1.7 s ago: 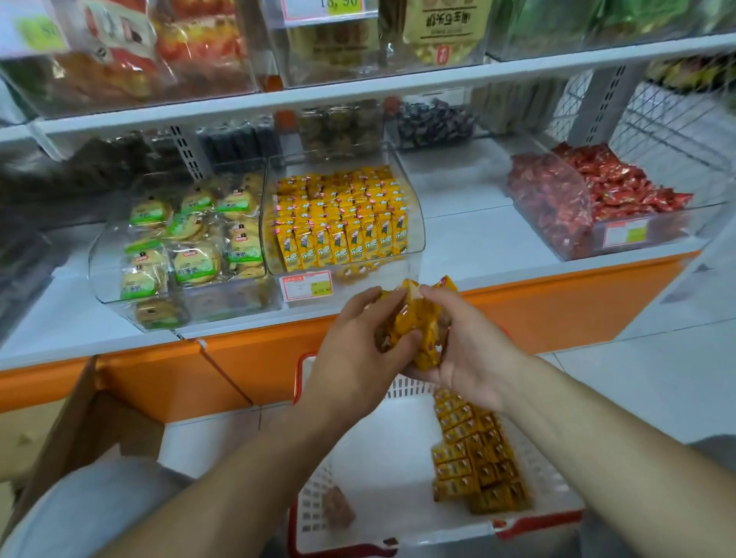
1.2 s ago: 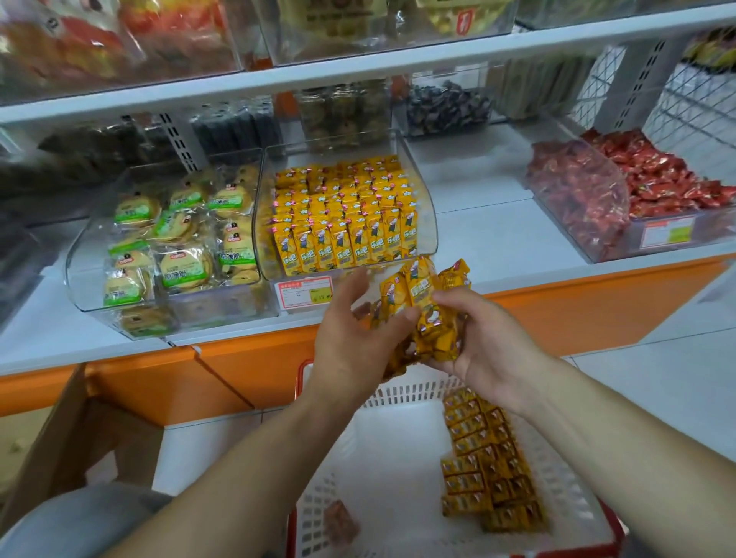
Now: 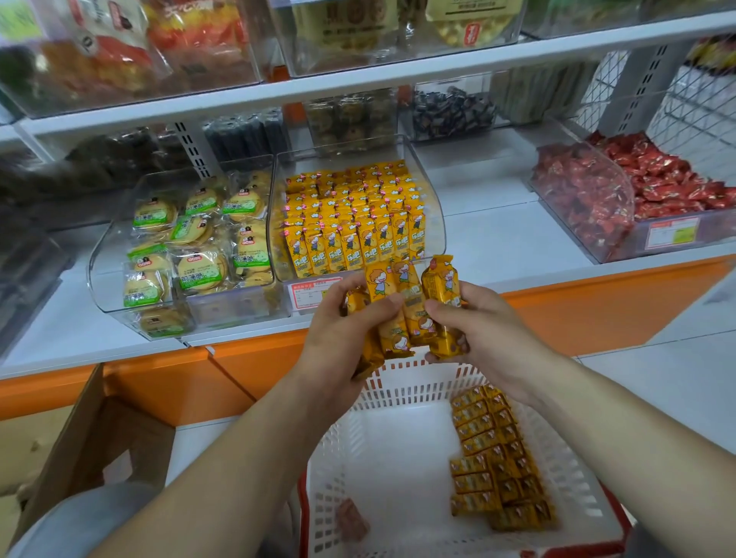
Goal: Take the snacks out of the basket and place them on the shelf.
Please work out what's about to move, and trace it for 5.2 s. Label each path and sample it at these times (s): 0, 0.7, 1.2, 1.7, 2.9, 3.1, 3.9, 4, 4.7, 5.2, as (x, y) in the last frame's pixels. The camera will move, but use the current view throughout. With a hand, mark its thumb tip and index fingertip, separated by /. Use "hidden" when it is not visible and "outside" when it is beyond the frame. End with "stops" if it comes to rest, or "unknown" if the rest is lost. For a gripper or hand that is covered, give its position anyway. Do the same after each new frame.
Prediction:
yellow snack packet: (445, 303) (449, 308) (423, 303) (321, 240) (304, 249) stops
yellow snack packet: (415, 301) (414, 296) (364, 302) (261, 282) (328, 295) (345, 294) (326, 234) (319, 242) (345, 251) (345, 251)
yellow snack packet: (389, 311) (383, 311) hidden hidden (312, 301) (324, 300) (264, 296) (257, 299) (290, 296) (351, 286)
yellow snack packet: (363, 328) (353, 323) (334, 311) (228, 296) (292, 309) (299, 307) (234, 309) (228, 312) (260, 306) (300, 312)
left hand: (405, 304)/(384, 277) (384, 291)/(365, 279) (384, 282)/(347, 269) (272, 265)/(239, 254) (324, 256)/(313, 268) (334, 271)/(319, 266) (263, 285)/(245, 265) (256, 288)/(237, 266) (292, 283)/(275, 261) (330, 284)/(320, 274)
right hand: (422, 302)/(414, 291) (428, 299)/(416, 291) (410, 287)/(395, 294) (319, 218)/(325, 184) (325, 306)/(335, 254) (336, 307)/(342, 245) (330, 231)/(341, 205) (319, 240)/(327, 217) (325, 262)/(311, 246) (363, 259)/(360, 241)

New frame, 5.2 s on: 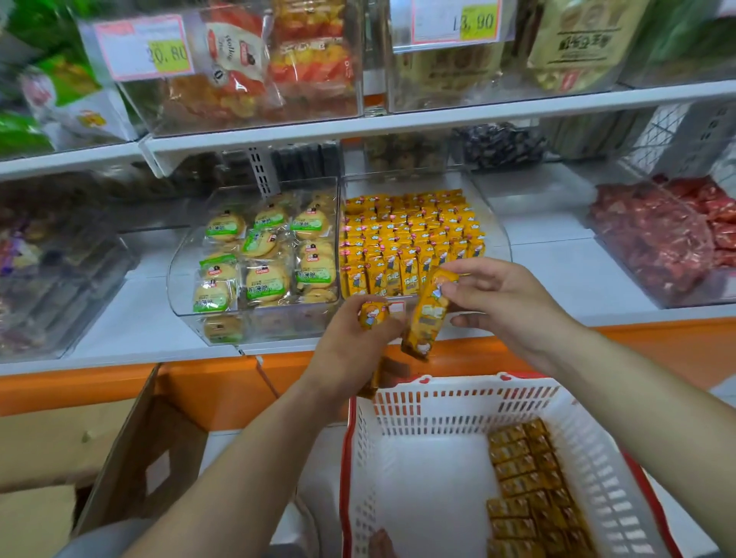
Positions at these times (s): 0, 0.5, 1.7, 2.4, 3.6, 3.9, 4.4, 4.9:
yellow snack packet: (429, 313) (402, 264) (428, 267) hidden hidden hidden hidden hidden
yellow snack packet: (373, 334) (341, 326) (426, 326) (431, 272) hidden hidden hidden hidden
yellow snack packet: hidden hidden hidden hidden (521, 503) (521, 503) (518, 512) (500, 520)
yellow snack packet: hidden hidden hidden hidden (521, 523) (521, 523) (516, 526) (490, 530)
yellow snack packet: hidden hidden hidden hidden (524, 544) (524, 544) (521, 537) (503, 536)
left hand: (406, 309)/(394, 298) (359, 319)/(347, 297) (440, 323)/(429, 304) (369, 305)/(335, 287) (498, 538)/(473, 495) outside/(509, 492) outside/(496, 495) outside/(466, 498)
right hand: (446, 288)/(439, 269) (410, 257)/(415, 238) (436, 303)/(432, 279) (412, 276)/(415, 257) (529, 482)/(529, 467) (551, 511)/(552, 504) (566, 552)/(561, 550) outside

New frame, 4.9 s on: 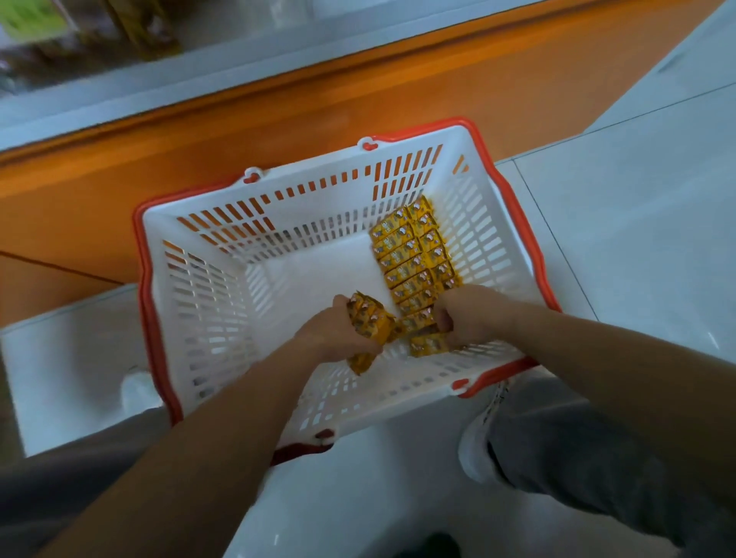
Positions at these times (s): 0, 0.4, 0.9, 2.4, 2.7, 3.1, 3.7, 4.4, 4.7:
yellow snack packet: (428, 343) (445, 333) (433, 331) outside outside outside hidden hidden hidden
yellow snack packet: (374, 320) (357, 316) (355, 306) hidden hidden hidden hidden hidden hidden
yellow snack packet: (367, 330) (347, 329) (342, 322) hidden hidden hidden hidden hidden hidden
yellow snack packet: (382, 330) (366, 325) (371, 312) hidden hidden hidden hidden hidden hidden
left hand: (384, 348)/(350, 302) (368, 340)/(325, 278) (376, 327)/(319, 245) unknown
right hand: (449, 337)/(446, 332) (457, 335)/(443, 331) (430, 313)/(420, 315) outside outside outside unknown

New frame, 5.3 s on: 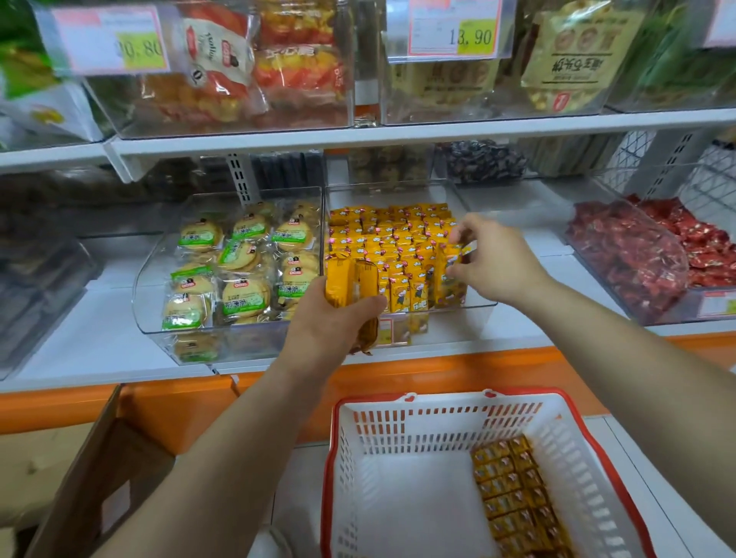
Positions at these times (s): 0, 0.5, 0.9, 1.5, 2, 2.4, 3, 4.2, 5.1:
yellow snack packet: (446, 274) (437, 287) (459, 290) hidden hidden hidden hidden hidden hidden
yellow snack packet: (366, 299) (369, 302) (418, 321) (484, 322) (469, 338) (463, 323) (463, 287) hidden (468, 286)
yellow snack packet: (339, 285) (341, 286) (385, 309) (434, 328) (395, 309) (393, 318) (394, 304) (469, 314) (459, 267)
left hand: (384, 287)/(364, 277) (378, 290)/(367, 286) (421, 307)/(414, 301) (467, 314)/(465, 317) (441, 307)/(424, 304) (426, 314)/(416, 314) (411, 306)/(392, 278) (475, 303)/(455, 281) (437, 283)/(427, 249)
right hand: (448, 273)/(455, 247) (435, 295)/(431, 272) (452, 300)/(442, 284) (499, 285)/(484, 267) (465, 321)/(480, 330) (470, 319)/(466, 288) (465, 282)/(451, 263) (479, 284)/(472, 257) (460, 254)/(451, 236)

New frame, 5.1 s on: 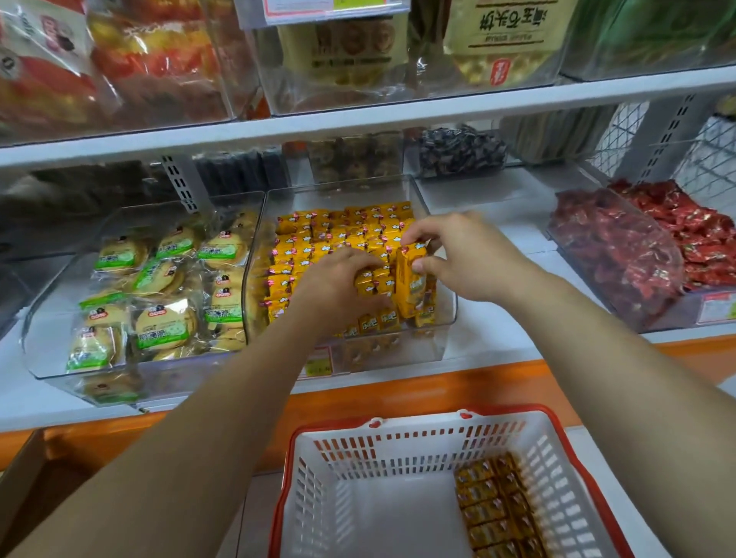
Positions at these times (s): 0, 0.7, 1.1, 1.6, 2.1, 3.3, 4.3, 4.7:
yellow snack packet: (408, 280) (400, 291) (406, 305) (406, 305) hidden hidden hidden hidden
yellow snack packet: hidden hidden hidden (481, 485) (476, 473) (455, 495) (469, 509) (454, 507)
bunch of yellow snack packets: hidden hidden hidden (487, 514) (479, 496) (450, 504) (420, 520) (426, 520)
left hand: (391, 297)/(380, 257) (391, 298)/(379, 258) (391, 333)/(390, 319) (471, 543)/(455, 513) (482, 500)/(454, 472) (471, 510)/(458, 473) (416, 488)/(417, 479) (425, 499)/(426, 494)
right hand: (409, 264)/(398, 243) (398, 290)/(392, 268) (415, 309)/(432, 298) (502, 490)/(498, 481) (504, 495)/(499, 463) (455, 473)/(440, 488) (450, 507)/(450, 497) (437, 507)/(442, 500)

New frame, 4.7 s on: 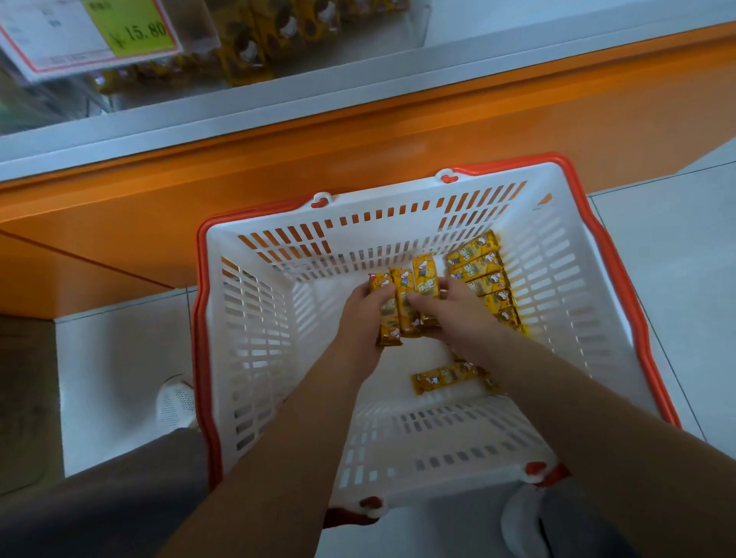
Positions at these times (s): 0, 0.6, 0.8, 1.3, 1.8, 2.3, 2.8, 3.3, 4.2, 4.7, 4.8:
yellow snack packet: (445, 376) (445, 376) (445, 376) (432, 381) (433, 340) (551, 220) hidden hidden outside hidden hidden
yellow snack packet: (427, 290) (403, 288) (381, 298) (379, 337) (371, 316) (330, 230) hidden outside outside hidden hidden
bunch of yellow snack packets: (393, 306) (375, 309) (369, 309) (360, 337) (349, 320) (281, 227) hidden hidden outside outside outside
left hand: (393, 286)/(393, 283) (379, 278)/(377, 281) (393, 280)/(372, 282) (392, 321)/(352, 304) (384, 298)/(340, 283) (379, 179)/(307, 133) unknown
right hand: (406, 292)/(412, 286) (400, 282)/(410, 281) (389, 293)/(391, 290) (443, 378)/(428, 360) (406, 323)/(423, 322) (526, 261)/(510, 164) unknown

